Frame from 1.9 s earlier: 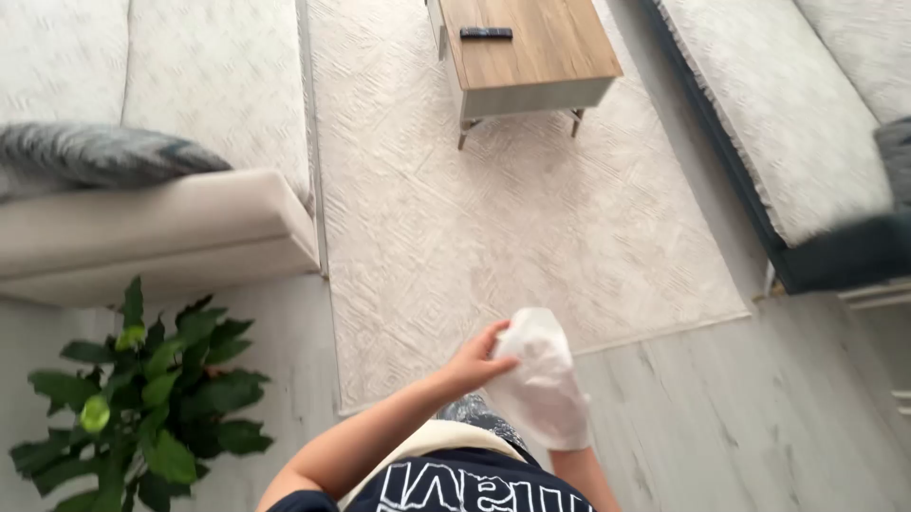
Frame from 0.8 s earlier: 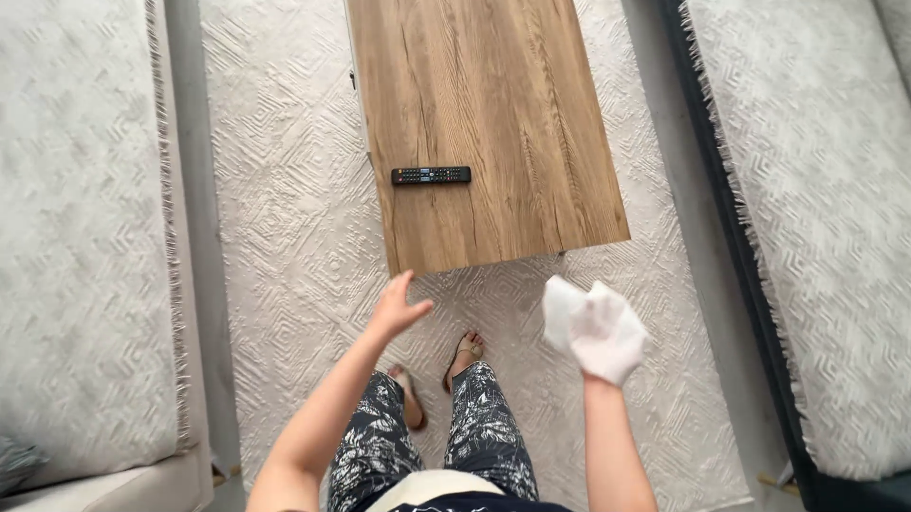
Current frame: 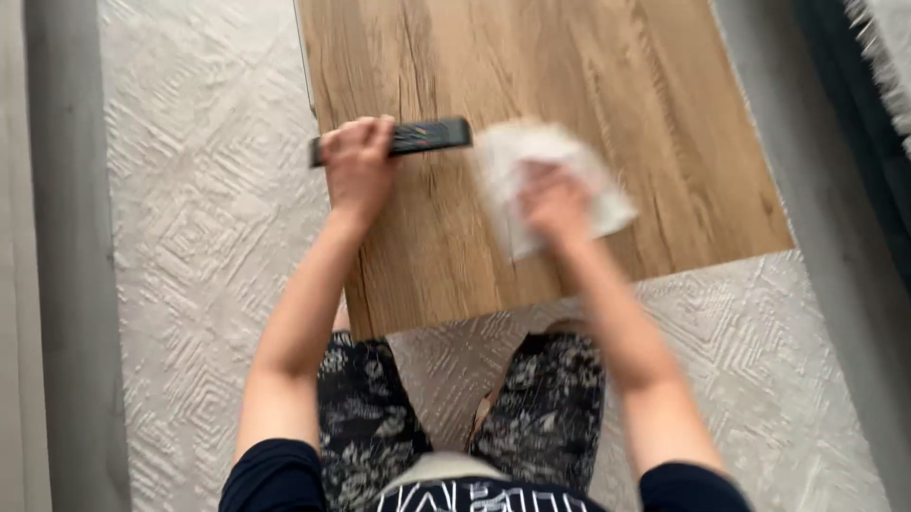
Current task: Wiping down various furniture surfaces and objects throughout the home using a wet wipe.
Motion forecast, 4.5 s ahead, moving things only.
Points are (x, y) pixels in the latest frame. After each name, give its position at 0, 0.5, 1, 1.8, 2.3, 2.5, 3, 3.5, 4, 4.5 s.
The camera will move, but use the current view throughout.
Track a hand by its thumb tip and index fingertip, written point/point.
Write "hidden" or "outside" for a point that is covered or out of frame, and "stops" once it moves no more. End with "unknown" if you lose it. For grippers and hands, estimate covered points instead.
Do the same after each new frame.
white wet wipe: (549, 185) (524, 107) (467, 116) (414, 147) (538, 78) (732, 141) (431, 217) (732, 254) (637, 158) (402, 168)
black remote control: (391, 141) (390, 329) (405, 329) (406, 321) (394, 316) (389, 318) (365, 308) (423, 252) (463, 309) (454, 278)
left hand: (391, 161)/(387, 130) (385, 321)/(396, 306) (403, 325)/(412, 311) (404, 321)/(412, 303) (397, 311)/(405, 294) (390, 314)/(400, 297) (367, 314)/(363, 289) (449, 263)/(425, 229) (476, 317)/(448, 262) (396, 223)/(327, 207)
right hand: (525, 208)/(530, 178) (476, 126)/(504, 86) (420, 152)/(423, 105) (395, 206)/(377, 165) (501, 79)/(509, 71) (683, 130)/(723, 110) (402, 254)/(423, 205) (692, 248)/(726, 225) (586, 151)/(619, 124) (366, 214)/(363, 162)

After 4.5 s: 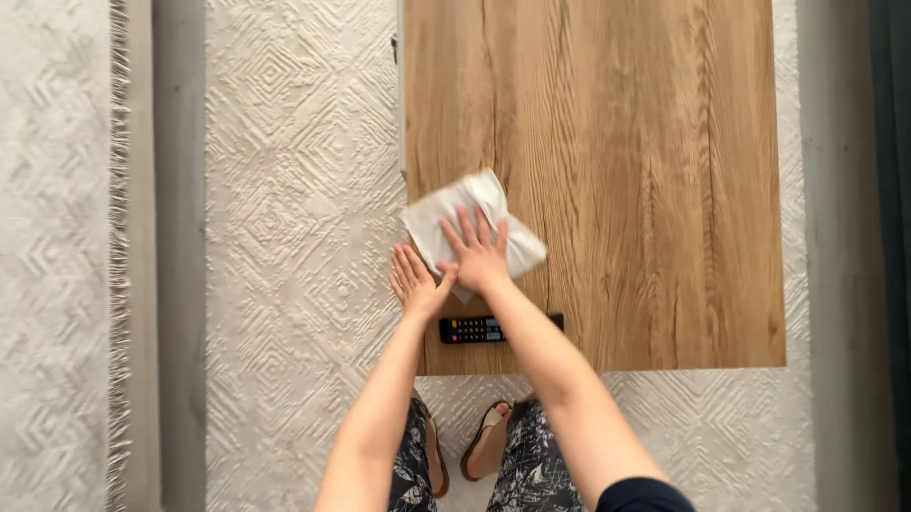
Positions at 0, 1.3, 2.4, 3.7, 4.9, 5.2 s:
white wet wipe: (473, 232) outside (659, 89) (781, 1) (619, 262) (593, 98)
left hand: (457, 272)/(402, 247) outside outside outside outside outside
right hand: (436, 266)/(440, 221) outside (673, 43)/(694, 94) outside (641, 215)/(659, 257) (578, 57)/(618, 83)

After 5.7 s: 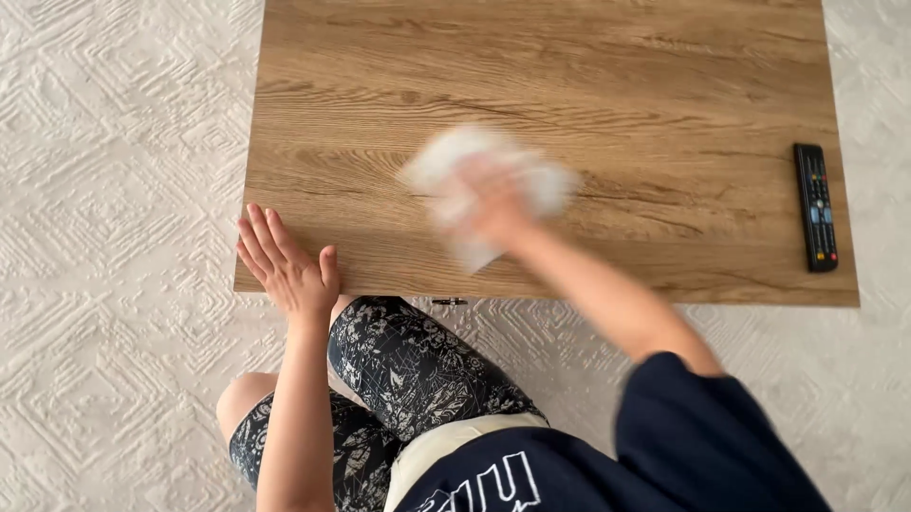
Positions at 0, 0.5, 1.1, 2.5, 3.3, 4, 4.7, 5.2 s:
white wet wipe: (484, 188) (584, 254) (202, 244) (697, 44) (293, 103) (740, 100) (581, 248) (428, 241)
left hand: (329, 241)/(265, 209) (317, 249)/(255, 212) (102, 421)/(85, 372) (375, 232)/(328, 195) (375, 234)/(340, 199) (377, 228)/(346, 198) (366, 237)/(345, 206) (342, 262)/(327, 223)
right hand: (457, 231)/(460, 172) (543, 287)/(566, 237) (195, 260)/(177, 221) outside/(688, 9) (302, 160)/(253, 109) (697, 74)/(734, 63) (567, 300)/(557, 257) (430, 293)/(394, 255)

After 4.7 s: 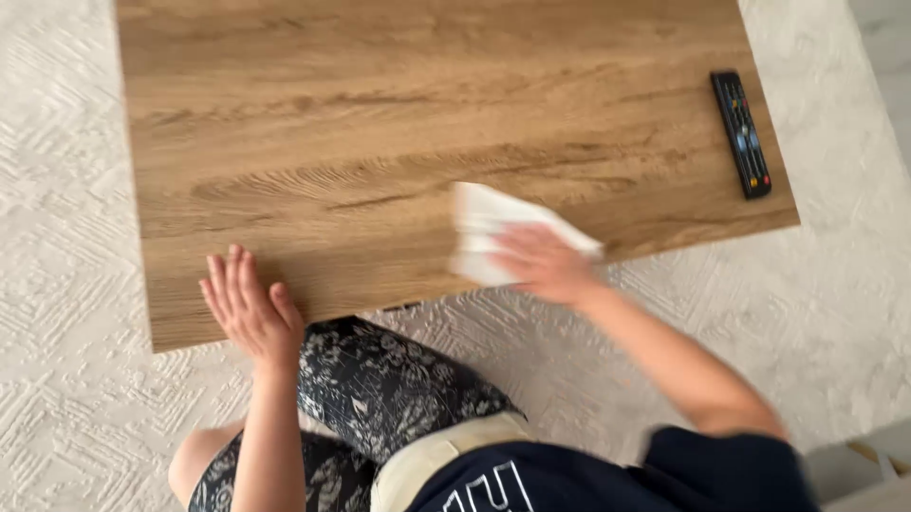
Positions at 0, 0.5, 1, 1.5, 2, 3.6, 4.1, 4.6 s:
white wet wipe: (512, 236) (349, 265) (149, 303) hidden hidden hidden hidden hidden
left hand: (270, 281)/(241, 252) (243, 317)/(218, 277) (52, 511)/outside outside unknown
right hand: (511, 292)/(489, 251) (365, 318)/(316, 287) (143, 369)/(106, 342) unknown

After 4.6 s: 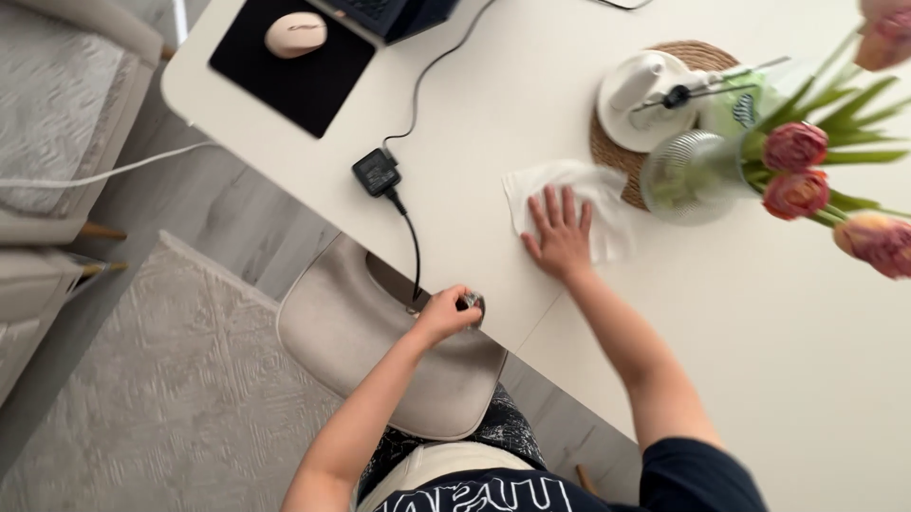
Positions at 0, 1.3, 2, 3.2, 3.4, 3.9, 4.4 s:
white wet wipe: (569, 210) (425, 99) (559, 39) (550, 109) (581, 236) (651, 293) (769, 471)
metal wristwatch: (471, 303) (387, 355) (388, 257) (391, 180) stops
left hand: (477, 311)/(472, 303) (400, 363)/(383, 351) (400, 262)/(384, 245) (390, 330)/(372, 313) (404, 362)/(392, 345) (411, 368)/(405, 358) (419, 363)/(404, 351)
right hand: (534, 223)/(550, 187) (391, 133)/(376, 100) (523, 37)/(554, 10) (520, 120)/(554, 88) (554, 241)/(575, 203) (610, 276)/(643, 261) (740, 447)/(771, 441)

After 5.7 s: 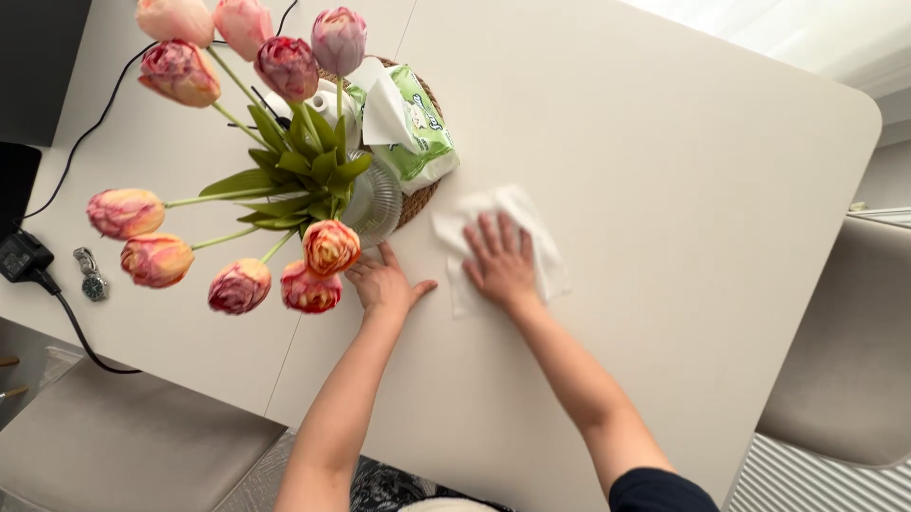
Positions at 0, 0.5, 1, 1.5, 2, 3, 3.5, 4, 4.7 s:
white wet wipe: (498, 246) (448, 12) outside (785, 124) (661, 184) (800, 267) (515, 295) (670, 387) (628, 484)
left hand: (435, 282)/(375, 237) (436, 282)/(377, 241) (436, 282)/(376, 242) (436, 289)/(378, 239) (432, 287)/(375, 235) (433, 286)/(378, 235) (426, 282)/(371, 238) (407, 383)/(395, 356) (305, 508)/(295, 476)
right hand: (470, 259)/(476, 221) (405, 26)/outside outside (756, 97)/(799, 82) (616, 170)/(655, 146) (775, 249)/(820, 243) (474, 304)/(493, 271) (624, 393)/(652, 362) (582, 449)/(627, 452)

